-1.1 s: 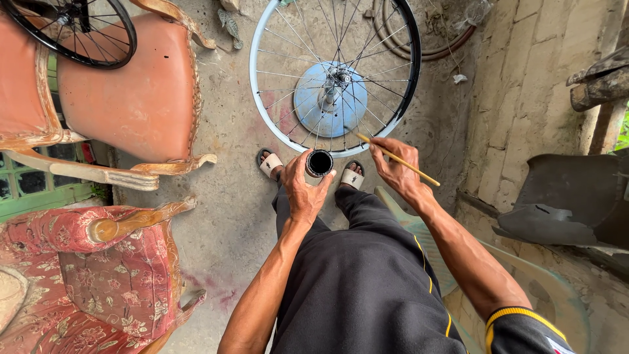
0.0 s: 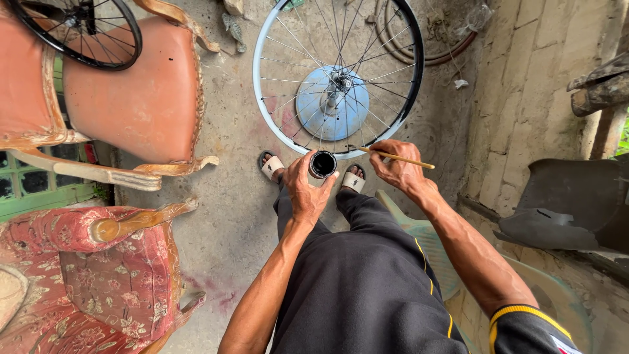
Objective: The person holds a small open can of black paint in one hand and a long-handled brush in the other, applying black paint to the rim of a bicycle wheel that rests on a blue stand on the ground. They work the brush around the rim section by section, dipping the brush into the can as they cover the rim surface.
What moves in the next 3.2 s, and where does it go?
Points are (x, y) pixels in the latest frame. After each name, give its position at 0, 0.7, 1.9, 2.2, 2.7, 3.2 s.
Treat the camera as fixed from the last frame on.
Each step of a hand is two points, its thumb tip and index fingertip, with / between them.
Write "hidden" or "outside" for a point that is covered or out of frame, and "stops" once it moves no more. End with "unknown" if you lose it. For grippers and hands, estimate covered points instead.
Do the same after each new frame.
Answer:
long-handled wooden paintbrush: (393, 157) (394, 155) (407, 152) (412, 157) (409, 156) (408, 159)
right hand: (373, 154)/(371, 148) (376, 147)/(375, 140) (388, 138)/(387, 131) (389, 143)/(387, 135) (390, 144)/(389, 137) (389, 149)/(389, 141)

